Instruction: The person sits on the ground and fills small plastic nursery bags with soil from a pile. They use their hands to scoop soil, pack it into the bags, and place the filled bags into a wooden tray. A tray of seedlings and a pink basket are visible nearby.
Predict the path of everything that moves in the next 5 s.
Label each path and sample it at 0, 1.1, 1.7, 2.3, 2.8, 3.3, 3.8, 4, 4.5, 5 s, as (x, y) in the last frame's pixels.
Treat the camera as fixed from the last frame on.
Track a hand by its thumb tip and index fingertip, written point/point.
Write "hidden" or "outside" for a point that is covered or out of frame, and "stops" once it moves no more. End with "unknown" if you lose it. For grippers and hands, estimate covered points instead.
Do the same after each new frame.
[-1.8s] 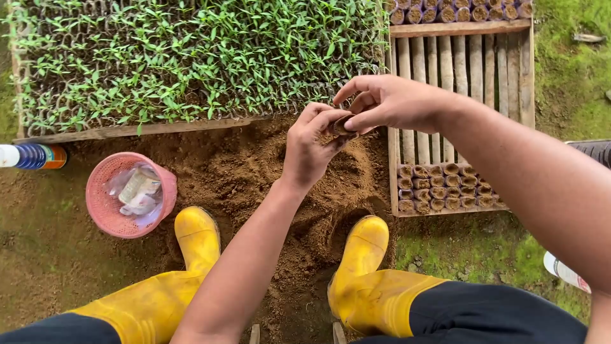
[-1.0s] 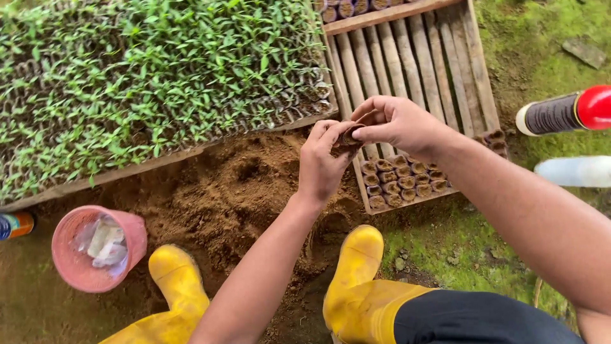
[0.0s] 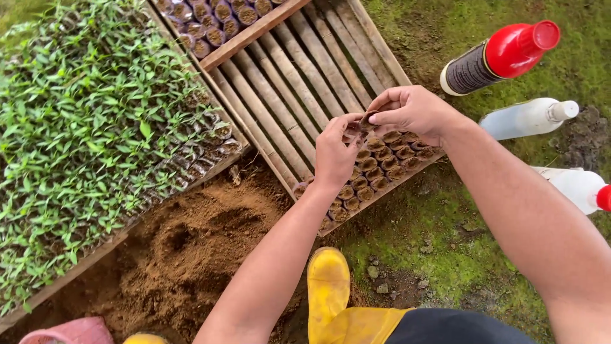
small soil-filled nursery bag: (363, 123) (398, 111) (401, 112) (403, 112) (404, 113) (384, 111) stops
left hand: (363, 128)/(362, 114) (396, 112)/(401, 100) (395, 114)/(405, 99) (399, 114)/(410, 97) (401, 114)/(411, 98) (332, 111)/(337, 99) (116, 244)/(129, 228) (32, 314)/(42, 295) outside outside
right hand: (372, 124)/(370, 111) (416, 102)/(413, 94) (418, 102)/(415, 95) (421, 101)/(420, 95) (416, 100)/(422, 95) (346, 100)/(344, 107) (163, 214)/(168, 217) (87, 270)/(96, 270) outside outside

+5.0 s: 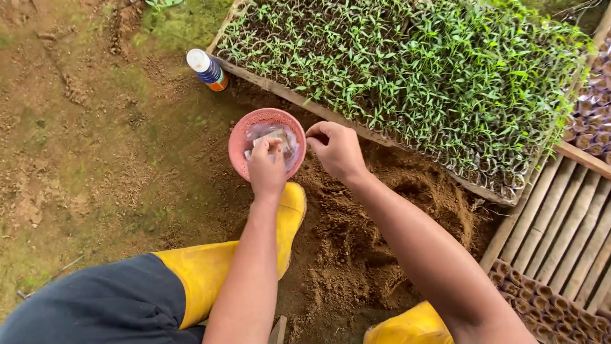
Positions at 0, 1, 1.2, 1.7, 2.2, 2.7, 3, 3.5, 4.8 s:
small clear plastic nursery bag: hidden (293, 136) (302, 135) (310, 137) (334, 135) (374, 139) (415, 156) (470, 193) (459, 188)
left hand: (278, 148)/(280, 144) (286, 140)/(289, 142) (294, 138)/(297, 141) (300, 138)/(297, 136) (281, 150)/(280, 144) (378, 140)/(376, 140) (416, 153)/(415, 154) (472, 187)/(474, 185) (464, 182)/(460, 183)
right hand: (308, 139)/(306, 135) (308, 138)/(302, 133) (307, 138)/(307, 130) (316, 133)/(313, 135) (339, 136)/(336, 137) (371, 146)/(370, 143) (416, 161)/(416, 158) (475, 193)/(477, 189) (453, 197)/(456, 191)

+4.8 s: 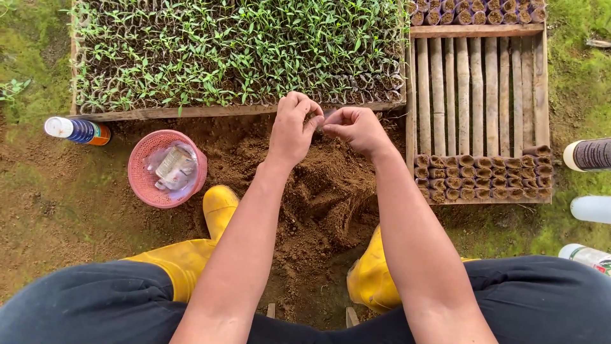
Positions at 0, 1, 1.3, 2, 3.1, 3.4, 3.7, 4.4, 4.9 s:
small clear plastic nursery bag: (324, 121) (331, 109) (333, 111) (317, 135) (314, 140) (314, 140) (316, 141) (310, 139) (313, 145)
left hand: (324, 114)/(321, 117) (327, 110)/(324, 111) (330, 111)/(328, 111) (314, 132)/(312, 136) (315, 151)/(315, 153) (316, 150)/(316, 152) (319, 149)/(319, 150) (279, 129)/(306, 125) (293, 124)/(324, 131)
right hand: (323, 131)/(324, 125) (320, 112)/(321, 108) (318, 111)/(320, 106) (310, 166)/(314, 158) (320, 144)/(311, 138) (320, 141)/(310, 137) (319, 142)/(318, 136) (316, 136)/(313, 132) (311, 152)/(312, 141)

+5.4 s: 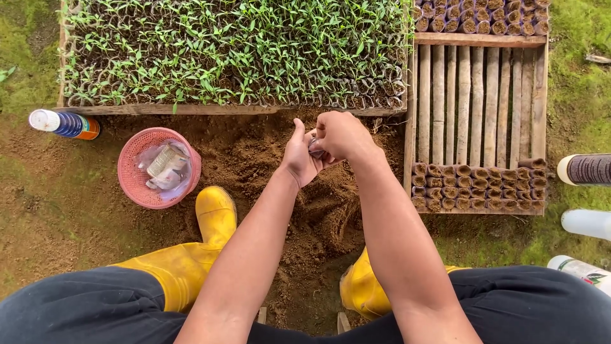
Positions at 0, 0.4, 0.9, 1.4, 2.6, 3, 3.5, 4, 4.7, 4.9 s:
small clear plastic nursery bag: (316, 148) (321, 152) (317, 153) (316, 154) (317, 147) (311, 149) (298, 146) (298, 145) (293, 142) (293, 142)
left hand: (294, 122)/(330, 134) (298, 117)/(338, 136) (296, 114)/(334, 146) (293, 117)/(331, 145) (298, 119)/(331, 146) (295, 122)/(324, 147) (285, 126)/(311, 137) (284, 125)/(308, 138) (274, 123)/(303, 135) (274, 123)/(302, 136)
right hand: (313, 152)/(318, 145) (317, 153)/(323, 145) (317, 161)/(323, 147) (316, 157)/(322, 144) (316, 157)/(323, 145) (308, 143)/(318, 139) (316, 152)/(310, 153) (317, 155)/(312, 150) (329, 135)/(317, 132) (323, 139)/(315, 132)

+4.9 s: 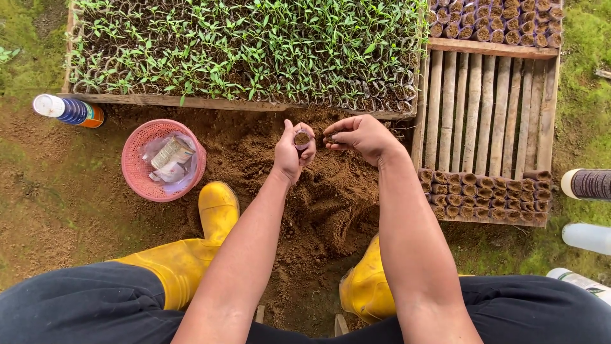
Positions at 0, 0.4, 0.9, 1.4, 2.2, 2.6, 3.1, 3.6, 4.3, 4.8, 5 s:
small clear plastic nursery bag: (302, 140) (302, 140) (307, 141) (307, 143) (308, 141) (308, 139) (311, 136) (310, 137) (313, 140) stops
left hand: (284, 119)/(312, 134) (284, 119)/(313, 134) (290, 119)/(315, 135) (289, 119)/(320, 130) (290, 119)/(316, 136) (292, 119)/(313, 129) (296, 117)/(319, 130) (289, 118)/(321, 132) (296, 120)/(324, 132) (297, 118)/(321, 136) (298, 115)/(328, 131)
right hand: (333, 139)/(326, 131) (337, 139)/(325, 132) (324, 135)/(314, 130) (315, 141)/(303, 140) (319, 133)/(305, 138) (318, 143)/(305, 143) (323, 142)/(316, 142) (323, 129)/(311, 136) (319, 136)/(319, 133) (314, 137)/(321, 131) (315, 148)/(323, 135)

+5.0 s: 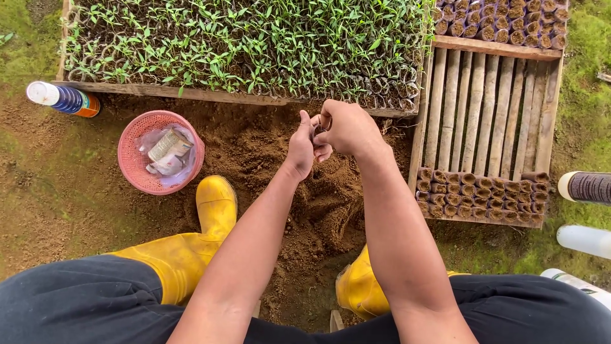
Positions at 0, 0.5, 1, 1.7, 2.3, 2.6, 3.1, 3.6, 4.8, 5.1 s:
left hand: (300, 111)/(330, 128) (295, 111)/(324, 122) (296, 111)/(326, 125) (302, 111)/(327, 127) (289, 110)/(317, 126) (291, 108)/(319, 123) (294, 108)/(320, 126) (292, 112)/(323, 127) (302, 120)/(322, 134) (306, 121)/(324, 133)
right hand: (317, 145)/(325, 131) (322, 128)/(326, 124) (321, 129)/(330, 120) (317, 133)/(327, 126) (318, 133)/(313, 132) (323, 134)/(310, 137) (325, 134)/(312, 140) (330, 141)/(308, 139) (352, 131)/(341, 131) (343, 150)/(334, 138)

